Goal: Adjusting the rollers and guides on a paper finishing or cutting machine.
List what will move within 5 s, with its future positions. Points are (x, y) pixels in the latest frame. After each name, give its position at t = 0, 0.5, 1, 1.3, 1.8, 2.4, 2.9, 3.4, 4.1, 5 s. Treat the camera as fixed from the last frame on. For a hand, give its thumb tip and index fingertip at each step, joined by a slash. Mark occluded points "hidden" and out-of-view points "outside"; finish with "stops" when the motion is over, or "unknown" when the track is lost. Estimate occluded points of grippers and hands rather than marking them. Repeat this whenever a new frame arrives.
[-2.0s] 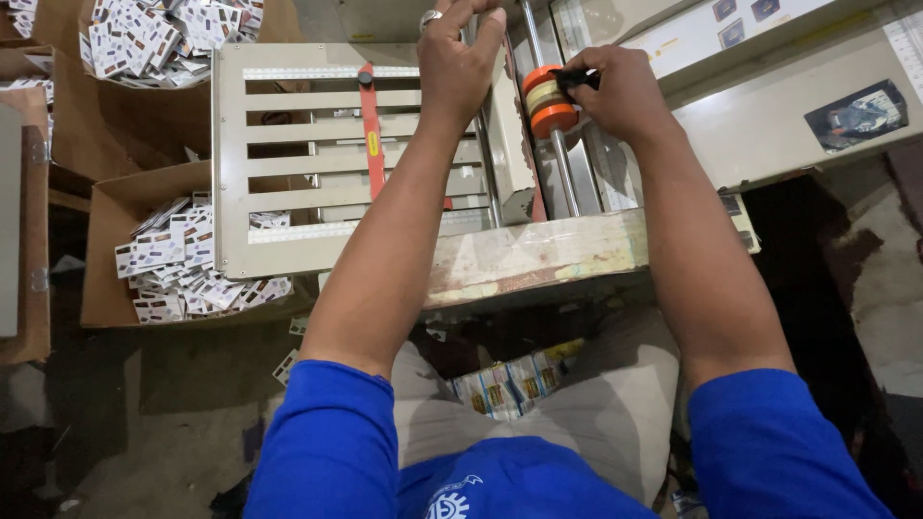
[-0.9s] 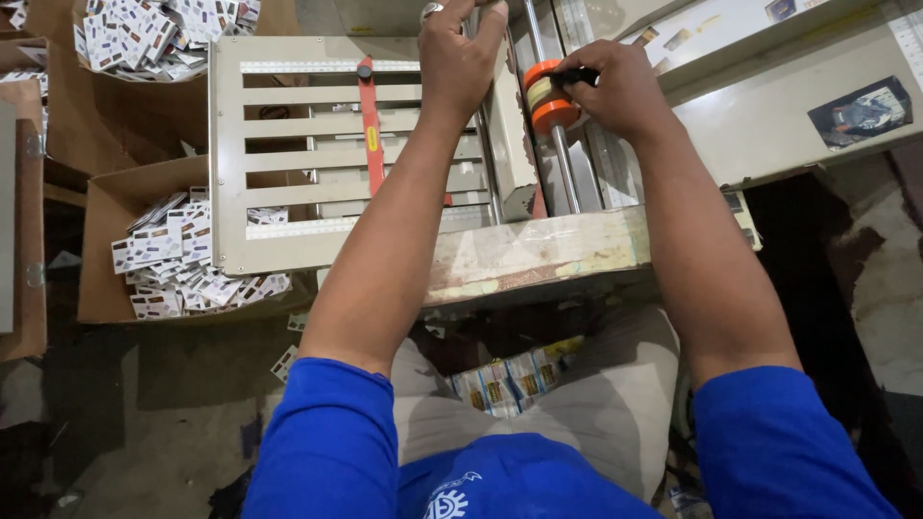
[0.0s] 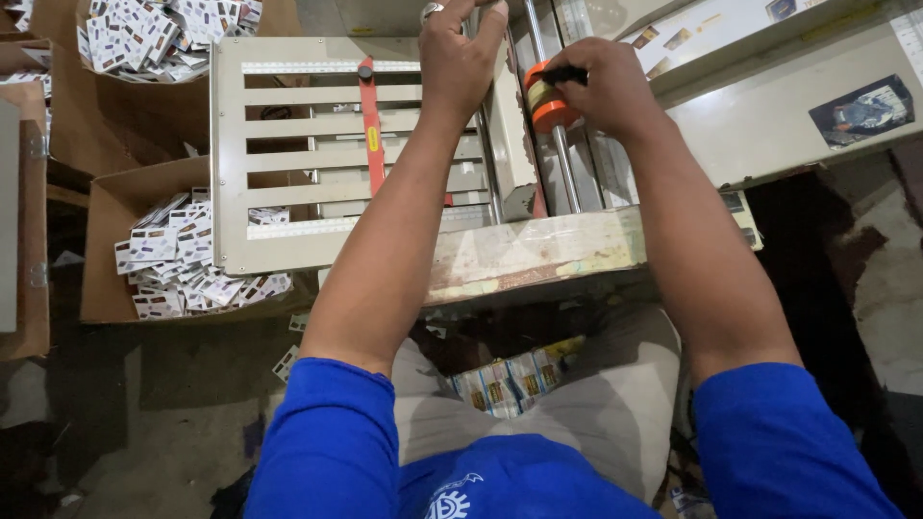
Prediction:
small black cloth: (564, 75) (586, 64) (582, 68) (583, 49) (580, 78) (579, 73) (584, 67) (578, 78) (590, 69) (611, 44)
right hand: (564, 93)/(549, 75) (584, 82)/(573, 62) (604, 76)/(589, 66) (592, 67)/(585, 57) (582, 92)/(574, 67) (585, 89)/(576, 67) (600, 81)/(583, 63) (585, 92)/(576, 71) (604, 62)/(593, 55) (615, 55)/(606, 48)

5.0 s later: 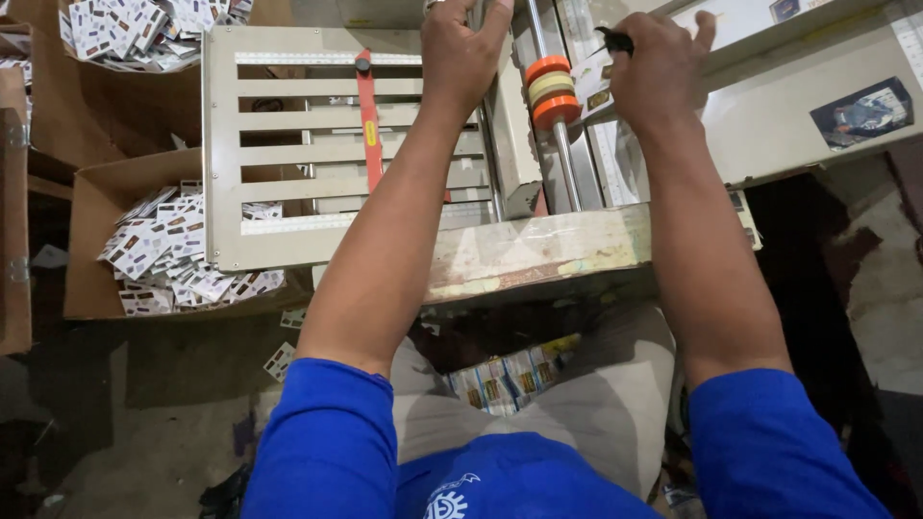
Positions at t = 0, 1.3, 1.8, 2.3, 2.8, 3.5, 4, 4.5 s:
small black cloth: (616, 40) (586, 72) (583, 75) (583, 73) (583, 75) stops
right hand: (620, 51)/(611, 44) (593, 82)/(587, 62) (592, 88)/(583, 68) (590, 85)/(582, 66) (590, 87)/(575, 68) (589, 88)/(572, 69) stops

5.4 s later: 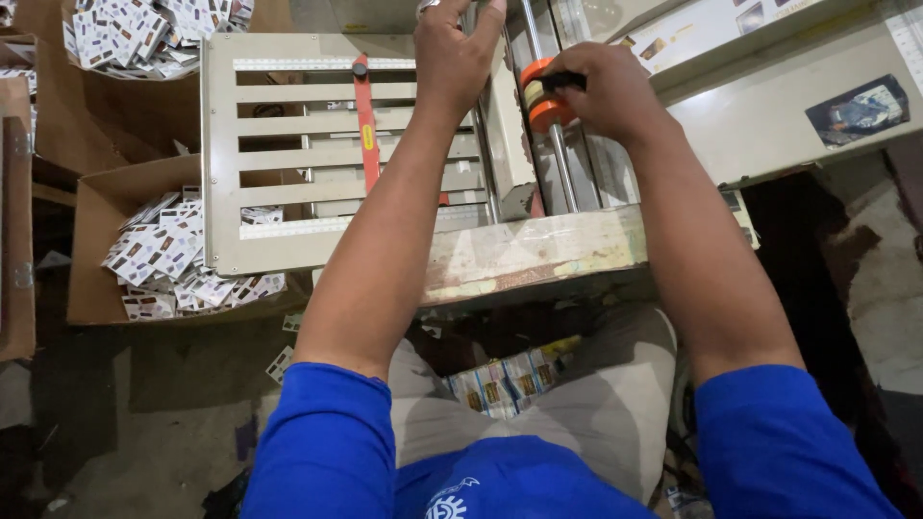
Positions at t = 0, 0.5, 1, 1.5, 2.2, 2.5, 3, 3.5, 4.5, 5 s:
small black cloth: (562, 81) (594, 48) (596, 45) (604, 36) (608, 52) (607, 30) (611, 27) (614, 26) (605, 55) (614, 46)
left hand: (497, 5)/outside (496, 4)/(492, 1) (495, 7)/(489, 4) (495, 3)/(490, 1) (496, 8)/(485, 5) (493, 9)/(482, 8) (493, 9)/(479, 16) (495, 7)/(478, 11) (492, 9)/(485, 8) (498, 10)/(486, 12)
right hand: (569, 90)/(556, 71) (596, 61)/(578, 47) (604, 52)/(590, 42) (609, 40)/(598, 30) (617, 48)/(602, 36) (608, 39)/(599, 26) (615, 37)/(601, 20) (621, 32)/(611, 16) (616, 52)/(603, 37) (626, 50)/(612, 38)

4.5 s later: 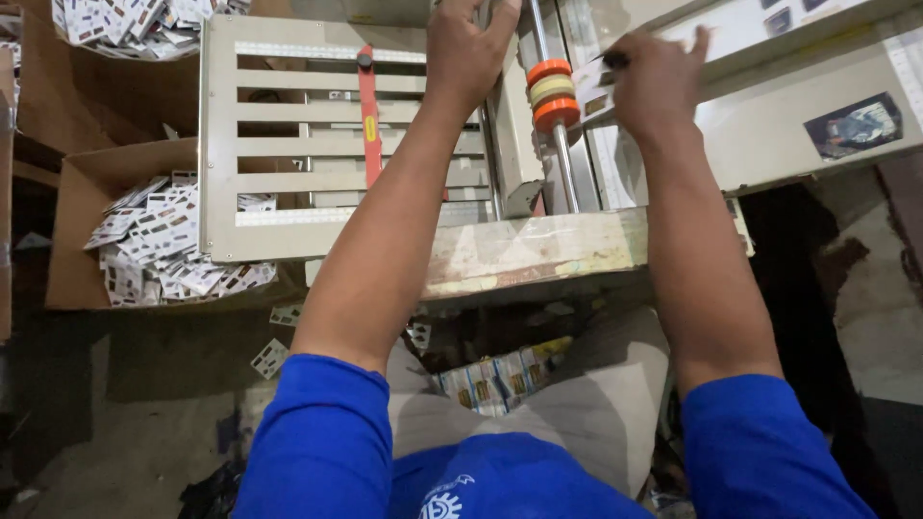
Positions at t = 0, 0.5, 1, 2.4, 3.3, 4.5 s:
small black cloth: (616, 58) (626, 49) (632, 44) (589, 76) (591, 68) (582, 73)
left hand: (510, 3)/(501, 2) (516, 5)/(502, 6) (515, 8)/outside (516, 2)/outside (525, 3)/outside outside
right hand: (628, 55)/(615, 39) (637, 54)/(624, 41) (644, 51)/(630, 35) (597, 92)/(584, 67) (608, 86)/(593, 60) (585, 88)/(572, 63)

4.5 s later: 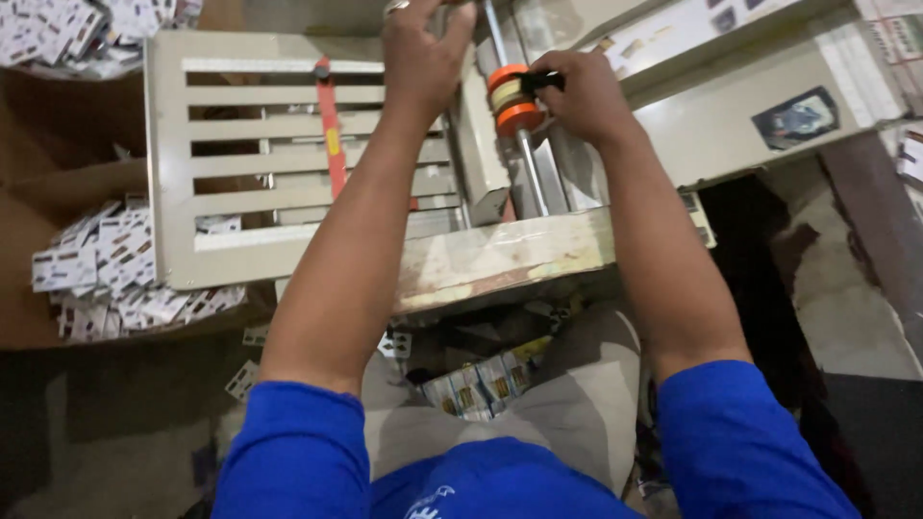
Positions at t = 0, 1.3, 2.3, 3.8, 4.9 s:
small black cloth: (541, 81) (542, 78) (546, 78) (550, 65) (540, 39)
left hand: (463, 10)/outside (466, 4)/(440, 44) (470, 4)/(450, 19) (469, 0)/(449, 18) (525, 40)/(514, 38)
right hand: (545, 95)/(530, 71) (547, 87)/(531, 67) (546, 89)/(532, 71) (545, 79)/(533, 54) (583, 13)/(537, 18)

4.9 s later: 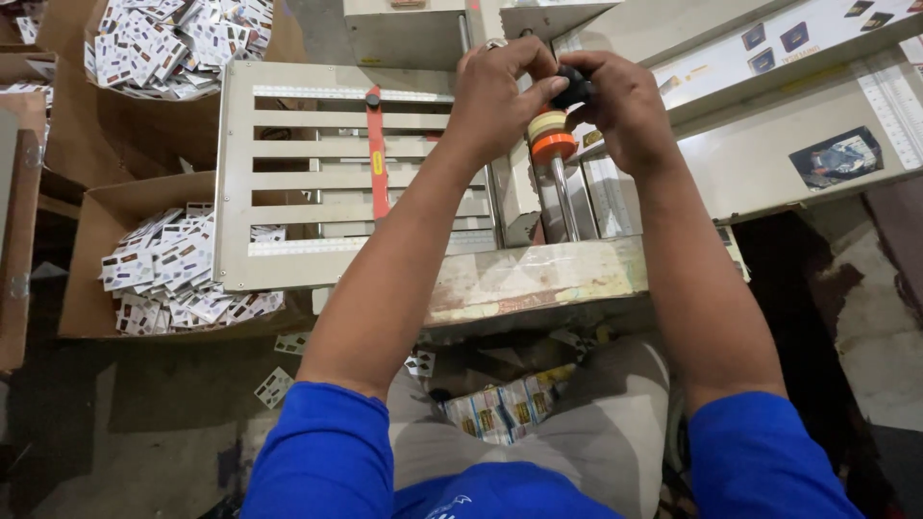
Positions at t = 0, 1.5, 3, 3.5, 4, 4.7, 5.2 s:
small black cloth: (571, 88) (581, 109) (577, 118) (576, 117) (580, 113) (573, 116) (580, 110)
right hand: (613, 67)/(569, 69) (576, 120)/(573, 98) (578, 130)/(565, 110) (575, 128)/(563, 111) (582, 119)/(573, 100) (573, 122)/(564, 107) (581, 116)/(574, 99)

